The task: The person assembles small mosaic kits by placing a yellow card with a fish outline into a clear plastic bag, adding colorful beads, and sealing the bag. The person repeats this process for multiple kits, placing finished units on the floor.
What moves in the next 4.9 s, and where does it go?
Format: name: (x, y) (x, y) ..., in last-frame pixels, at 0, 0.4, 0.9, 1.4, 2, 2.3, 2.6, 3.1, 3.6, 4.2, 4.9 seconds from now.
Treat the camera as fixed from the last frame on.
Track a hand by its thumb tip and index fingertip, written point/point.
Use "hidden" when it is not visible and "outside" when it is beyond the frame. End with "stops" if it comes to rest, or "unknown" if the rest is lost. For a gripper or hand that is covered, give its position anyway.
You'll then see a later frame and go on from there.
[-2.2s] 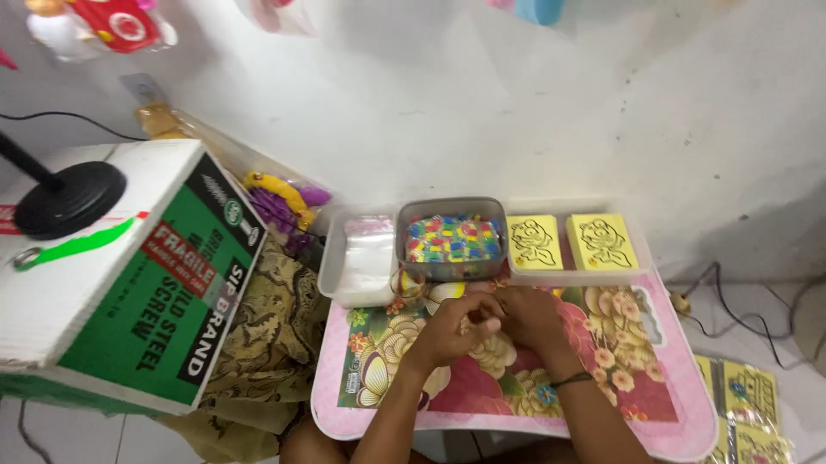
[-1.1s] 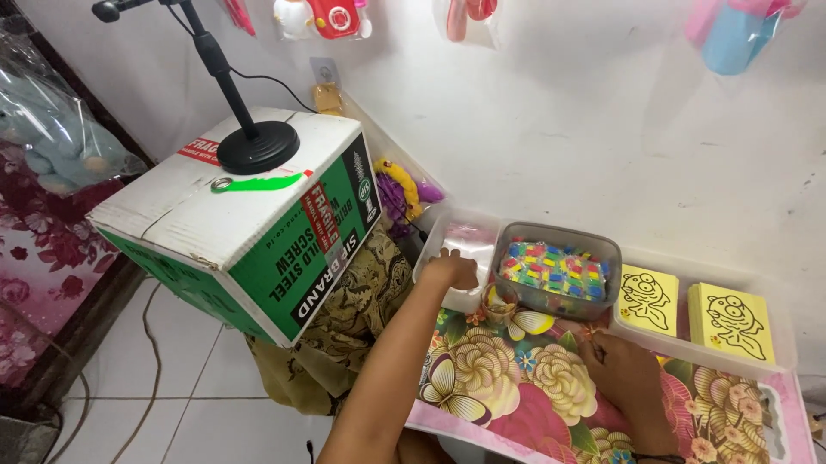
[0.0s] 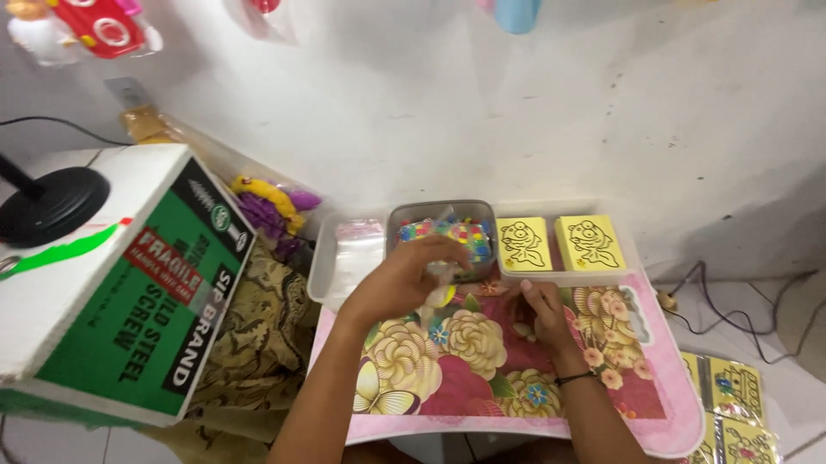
clear plastic bag: (439, 277) (472, 329) (488, 304) (488, 307) (489, 308) (494, 302) (498, 303) (498, 300) (495, 297) (494, 296) (503, 291)
left hand: (434, 280)/(466, 270) (475, 317)/(490, 295) (461, 303)/(477, 263) (471, 314)/(471, 279) (452, 298)/(484, 285) (468, 292)/(475, 296) (470, 293)/(475, 299) (466, 295)/(465, 301) (465, 294)/(463, 299) (462, 288)/(475, 314) (469, 299)/(471, 306)
right hand: (527, 275)/(517, 304) (536, 290)/(497, 283) (523, 283)/(520, 285) (535, 280)/(532, 281) (534, 282)/(531, 280) (520, 284)/(518, 286) (538, 279)/(534, 286) (539, 270)/(534, 282) (534, 284)/(528, 284) (531, 279)/(509, 279) (550, 274)/(526, 266)

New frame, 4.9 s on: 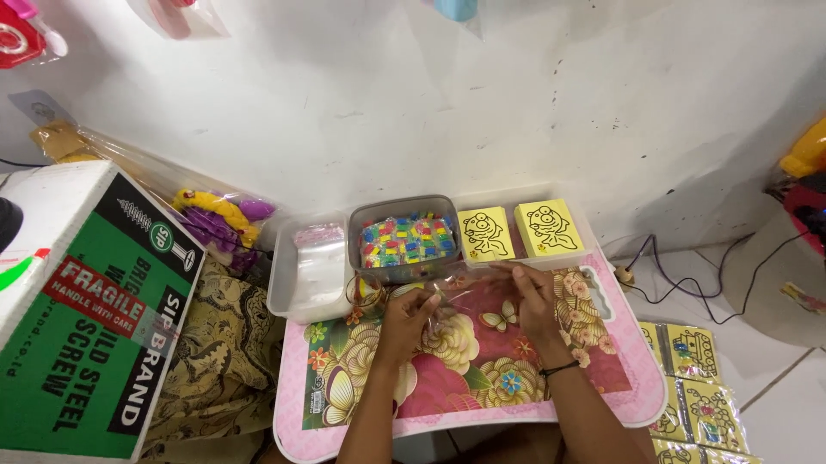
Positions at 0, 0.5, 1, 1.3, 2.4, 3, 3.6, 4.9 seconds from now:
clear plastic bag: (470, 289) (465, 285) (464, 286) (459, 287) (444, 290) (438, 291) (429, 293) (454, 294)
yellow fish outline card: (550, 227) (550, 227) (561, 215) (553, 214) (506, 255) (501, 259) (471, 281) (439, 295)
left hand: (437, 299)/(440, 306) (435, 296)/(443, 301) (432, 294)/(444, 299) (428, 294)/(440, 298) (435, 293)/(439, 300) (443, 293)/(437, 320) (443, 298)/(446, 304) (435, 297)/(433, 280)
right hand: (514, 267)/(490, 261) (537, 234)/(542, 221) (522, 228)/(533, 232) (544, 220)/(547, 220) (543, 260)/(524, 248) (504, 266)/(538, 239) (504, 266)/(512, 269) (485, 285)/(482, 292)

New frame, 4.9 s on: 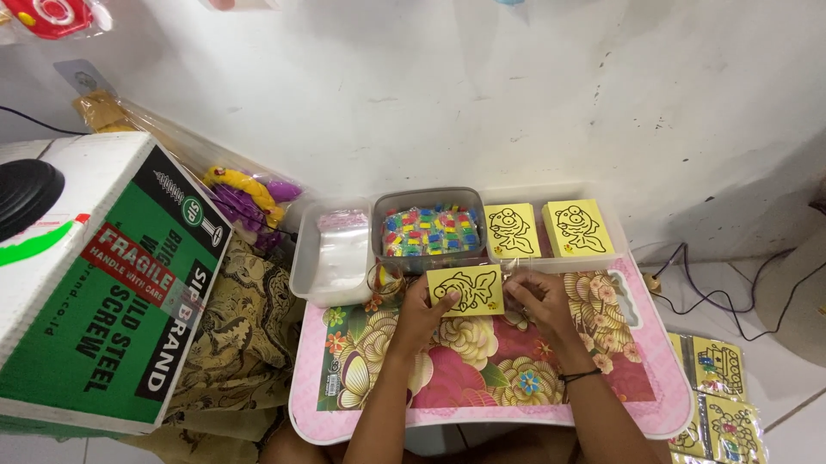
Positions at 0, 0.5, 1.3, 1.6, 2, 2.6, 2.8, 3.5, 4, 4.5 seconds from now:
left hand: (455, 292)/(454, 275) (458, 298)/(457, 282) (454, 294)/(462, 291) (448, 281)/(448, 270) (451, 286)/(462, 288) (454, 294)/(463, 297) (457, 297)/(463, 305) (447, 287)/(458, 279) (444, 289)/(450, 281) (441, 284)/(453, 285)
right hand: (508, 283)/(505, 290) (498, 294)/(502, 292) (499, 287)/(503, 288) (502, 286)/(505, 285) (505, 281)/(506, 282) (503, 279)/(505, 279) (506, 280)/(507, 280) (529, 268)/(511, 275) (522, 271)/(504, 285) (552, 263)/(538, 291)

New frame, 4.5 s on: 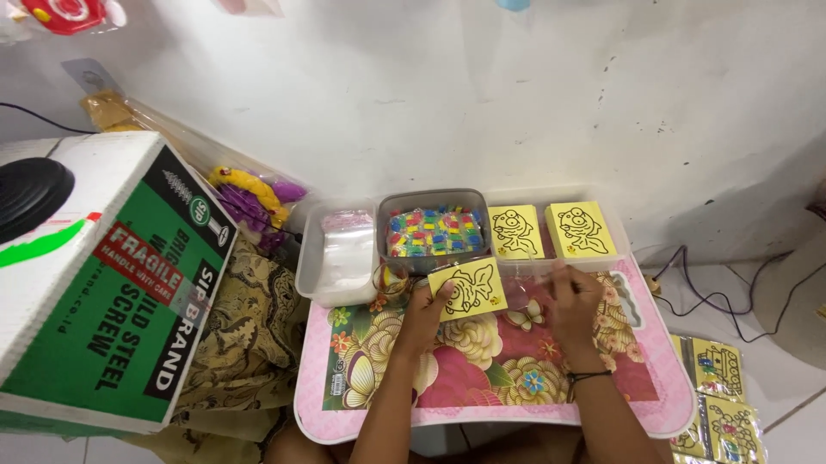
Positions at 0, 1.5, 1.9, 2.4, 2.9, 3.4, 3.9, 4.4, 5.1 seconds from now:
clear plastic bag: (483, 286) (479, 287) (482, 290) (484, 300) (482, 305) (483, 308) (485, 303) (489, 306) (490, 308)
yellow fish outline card: (467, 289) (466, 288) (464, 292) (467, 301) (468, 306) (471, 307) stops
small packet of colorful beads: hidden (497, 222) (550, 278) (498, 296) (483, 299) (470, 294) (466, 290) stops
left hand: (445, 284)/(456, 285) (446, 283)/(457, 291) (444, 286)/(450, 284) (447, 291)/(459, 293) (445, 295)/(456, 292) (451, 299)/(462, 300) (457, 297)/(460, 296) (460, 298)/(460, 295) (459, 301)/(466, 309)
right hand: (556, 262)/(542, 290) (486, 235)/(491, 202) (553, 279)/(558, 266) (512, 296)/(523, 267) (496, 304)/(504, 281) (484, 292)/(494, 294) (487, 295)/(485, 289) (479, 285)/(488, 287) (476, 295)/(488, 297)

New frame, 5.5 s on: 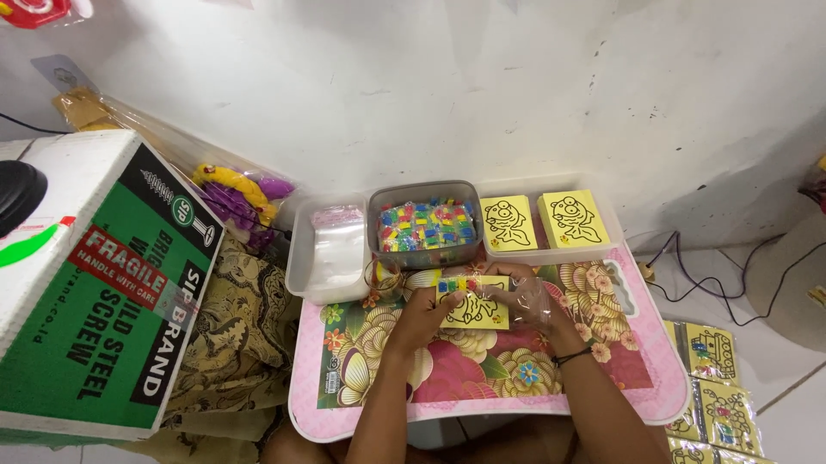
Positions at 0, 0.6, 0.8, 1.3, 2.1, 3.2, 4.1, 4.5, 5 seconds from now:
clear plastic bag: (488, 302) (486, 301) (480, 291) stops
small packet of colorful beads: (457, 286) (455, 284) (448, 277) stops
left hand: (456, 290)/(459, 314) (457, 287)/(439, 320) (446, 284)/(455, 302) (449, 272)/(452, 299) (449, 271)/(436, 306) (443, 282)/(450, 277) (444, 276)/(455, 295) (441, 277)/(453, 290) (443, 281)/(453, 288)
right hand: (482, 293)/(483, 291) (475, 286)/(482, 288) (485, 283)/(490, 285) (491, 278)/(489, 278) (492, 277)/(491, 270) (485, 281)/(487, 276) (480, 293)/(491, 291) (511, 258)/(509, 272) (538, 253)/(537, 274)

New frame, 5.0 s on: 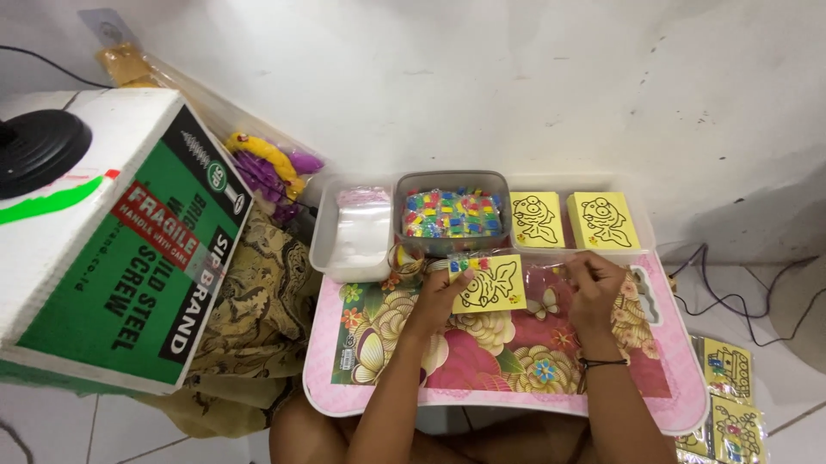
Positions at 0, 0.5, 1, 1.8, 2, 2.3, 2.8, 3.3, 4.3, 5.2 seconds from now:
clear plastic bag: (503, 282) (481, 291) (506, 280) (505, 277) (503, 280) stops
small thin stick: hidden hidden hidden hidden hidden (418, 254) (419, 249) (418, 254) (565, 254) (564, 275)
left hand: (465, 274)/(473, 282) (464, 273)/(457, 272) (448, 276)/(449, 269) (453, 274)/(464, 261) (457, 275)/(471, 261) (460, 280)/(476, 270) (461, 276)/(474, 270) (462, 273)/(477, 269) (464, 269)/(466, 282) (458, 272)/(465, 284)
right hand: (568, 253)/(565, 275) (463, 254)/(450, 243) (418, 281)/(399, 270) (411, 277)/(401, 270) (411, 268)/(407, 269) (420, 258)/(414, 261) (426, 252)/(419, 252) (421, 256)/(416, 258) (570, 254)/(572, 251) (565, 280)/(569, 278)

